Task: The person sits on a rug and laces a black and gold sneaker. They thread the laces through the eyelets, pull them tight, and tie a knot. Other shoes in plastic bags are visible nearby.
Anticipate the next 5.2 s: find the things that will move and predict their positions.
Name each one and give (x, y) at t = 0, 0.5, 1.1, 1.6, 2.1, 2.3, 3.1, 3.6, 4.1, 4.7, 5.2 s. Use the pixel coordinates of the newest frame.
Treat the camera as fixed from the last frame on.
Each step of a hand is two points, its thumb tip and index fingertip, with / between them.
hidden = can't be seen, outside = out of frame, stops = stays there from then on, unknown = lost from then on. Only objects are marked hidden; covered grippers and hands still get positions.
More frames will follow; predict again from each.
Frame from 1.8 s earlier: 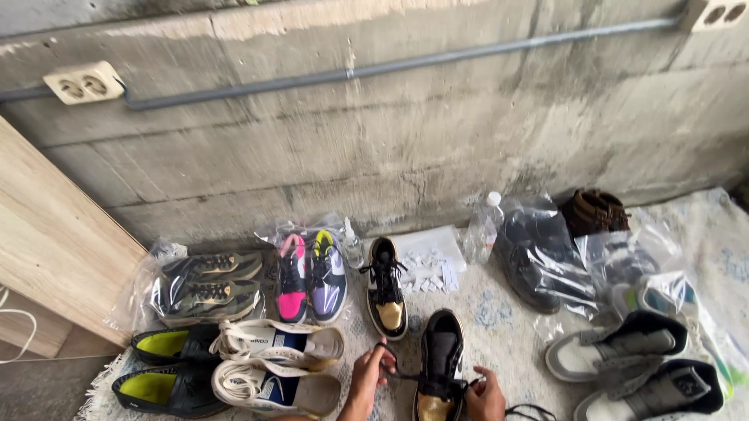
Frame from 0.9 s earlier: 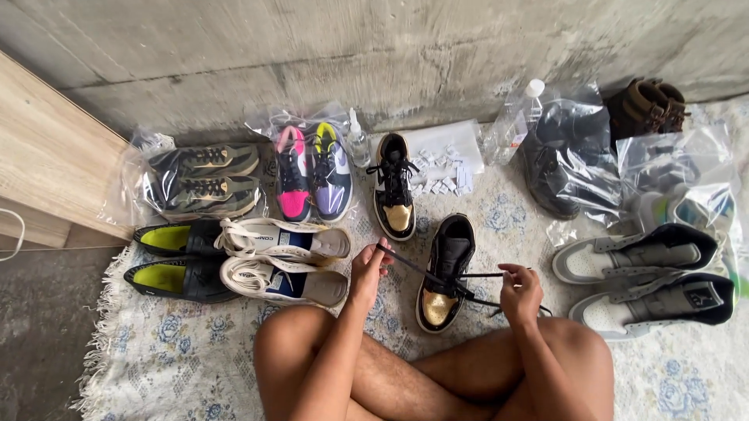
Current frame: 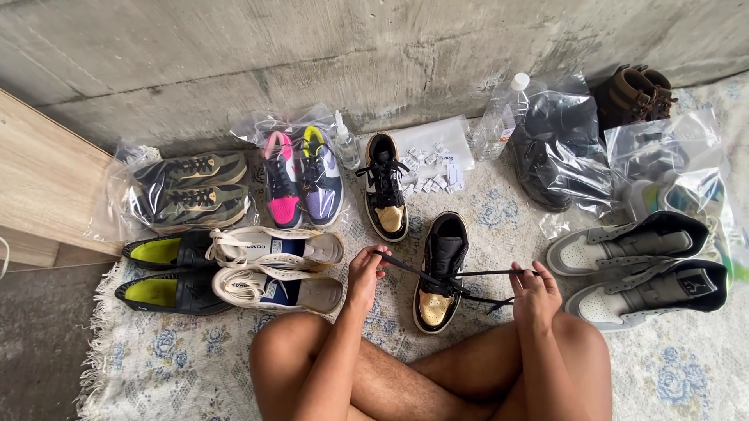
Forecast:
black and gold sneaker: (440, 272) (440, 272) (440, 272) (440, 272) (434, 280) (433, 282) (436, 281) (447, 321) (442, 321) (448, 325) (451, 310)
black shoelace: (445, 283) (445, 285) (443, 286) (437, 290) (429, 286) (427, 287) (429, 289) (433, 309) (432, 318) (442, 324) (451, 320)
left hand: (381, 247)/(384, 249) (384, 261)/(391, 256) (389, 270)/(397, 262) (401, 271)/(403, 266) (403, 272)/(404, 268) (403, 273)/(404, 269) (401, 273)/(405, 270) (392, 278)/(401, 273) (417, 317)/(394, 279) (437, 355)/(442, 296) (432, 348)/(426, 283)
right hand: (529, 272)/(537, 263) (543, 265)/(550, 257) (557, 278)/(557, 273) (464, 271)/(471, 254) (423, 260)/(437, 248) (423, 261)/(437, 250) (431, 264)/(425, 253) (459, 282)/(453, 280) (459, 287)/(451, 284) (469, 294)/(461, 290) (499, 290)/(517, 255)

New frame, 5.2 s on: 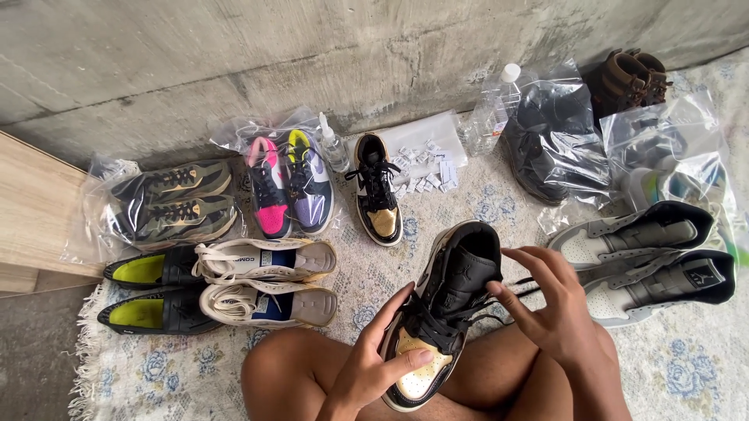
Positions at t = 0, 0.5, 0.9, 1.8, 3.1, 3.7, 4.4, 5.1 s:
black and gold sneaker: (442, 313) (453, 296) (453, 297) (440, 292) (441, 293) (444, 293) (435, 292) (442, 295)
black shoelace: (442, 325) (441, 315) (441, 315) (455, 307) (431, 315) (434, 312) (450, 306) (435, 316)
left hand: (425, 358)/(414, 287) (445, 350)/(416, 271) (444, 351)/(418, 279) (430, 342)/(416, 281) (434, 347)/(411, 291) (436, 345)/(413, 285) (422, 341)/(399, 279) (433, 345)/(426, 291)
right hand: (490, 288)/(506, 250) (450, 316)/(454, 302) (453, 317)/(457, 309) (500, 308)/(505, 303) (447, 316)/(453, 309) (457, 323)/(464, 315) (490, 314)/(494, 307) (451, 316)/(449, 300)

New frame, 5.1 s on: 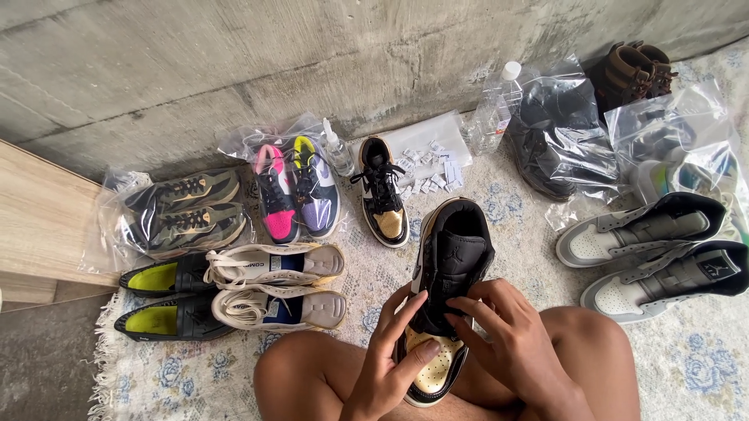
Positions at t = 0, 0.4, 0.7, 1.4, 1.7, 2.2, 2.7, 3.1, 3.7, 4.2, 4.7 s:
black and gold sneaker: (446, 297) (448, 298) (436, 297) (447, 294) (445, 296) (437, 294) (428, 292) (416, 297) (404, 302) (432, 311) (421, 318)
black shoelace: (439, 318) (438, 321) (441, 317) (434, 323) (434, 325) (429, 325) (419, 326) (413, 330) (407, 329) (432, 337) (423, 341)
left hand: (437, 347)/(430, 294) (437, 350)/(421, 292) (425, 345)/(409, 284) (436, 354)/(410, 289) (438, 354)/(406, 290) (422, 353)/(386, 284) (416, 354)/(390, 290) (402, 359)/(375, 291) (396, 366)/(370, 295) (417, 369)/(386, 287) (415, 349)/(394, 282)
right hand: (455, 318)/(453, 302) (454, 320)/(457, 310) (468, 312)/(472, 303) (448, 322)/(457, 309) (450, 322)/(456, 314) (448, 322)/(454, 312) (433, 327)/(437, 310) (434, 323)/(435, 315) (426, 338)/(454, 281) (453, 312)/(442, 292) (436, 326)/(444, 279)

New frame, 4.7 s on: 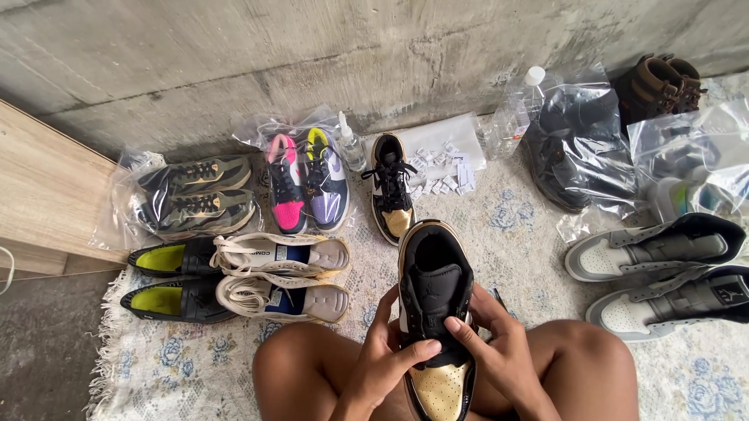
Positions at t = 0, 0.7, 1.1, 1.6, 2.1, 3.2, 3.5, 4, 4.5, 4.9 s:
black and gold sneaker: (438, 320) (434, 322) (437, 322) (444, 320) (457, 317) (483, 311) (481, 336) (471, 352) (469, 324) (447, 320)
black shoelace: (438, 343) (436, 350) (433, 356) hidden hidden (477, 349) (464, 374) (447, 383) (434, 331) (424, 312)
left hand: (431, 350)/(412, 282) (439, 361)/(404, 287) (427, 367)/(399, 290) (421, 380)/(392, 294) (435, 396)/(400, 295) (447, 382)/(465, 315) (430, 395)/(437, 311) (407, 386)/(444, 311) (403, 307)/(373, 259) (441, 308)/(384, 252)
right hand: (452, 329)/(462, 284) (460, 300)/(449, 296) (442, 329)/(440, 330) (433, 391)/(425, 379) (470, 402)/(468, 411) (525, 318)/(539, 277) (544, 315)/(546, 260) (525, 406)/(498, 334) (520, 375)/(523, 316) (477, 393)/(487, 327)

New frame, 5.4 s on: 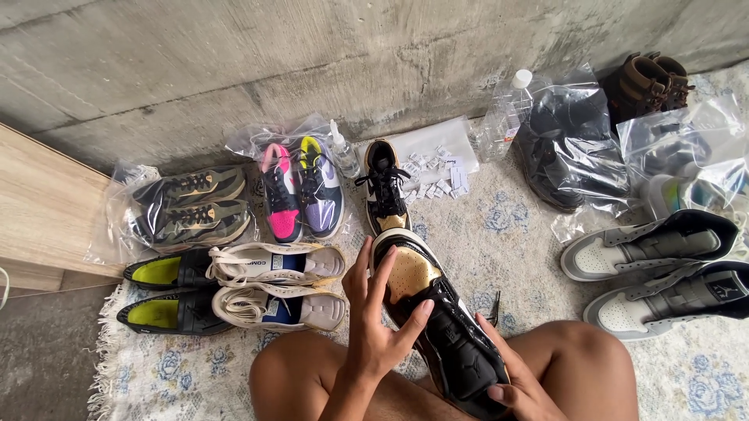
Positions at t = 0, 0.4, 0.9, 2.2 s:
black and gold sneaker: (438, 323) (439, 334) (458, 338) (464, 332)
black shoelace: (442, 320) (447, 322) (463, 326) (472, 317)
left hand: (429, 304)/(397, 251) (432, 311)/(413, 264) (449, 340)/(441, 287) (437, 346)/(436, 287)
right hand: (488, 390)/(473, 321) (493, 385)/(455, 321) (499, 366)/(470, 322) (501, 352)/(487, 302)

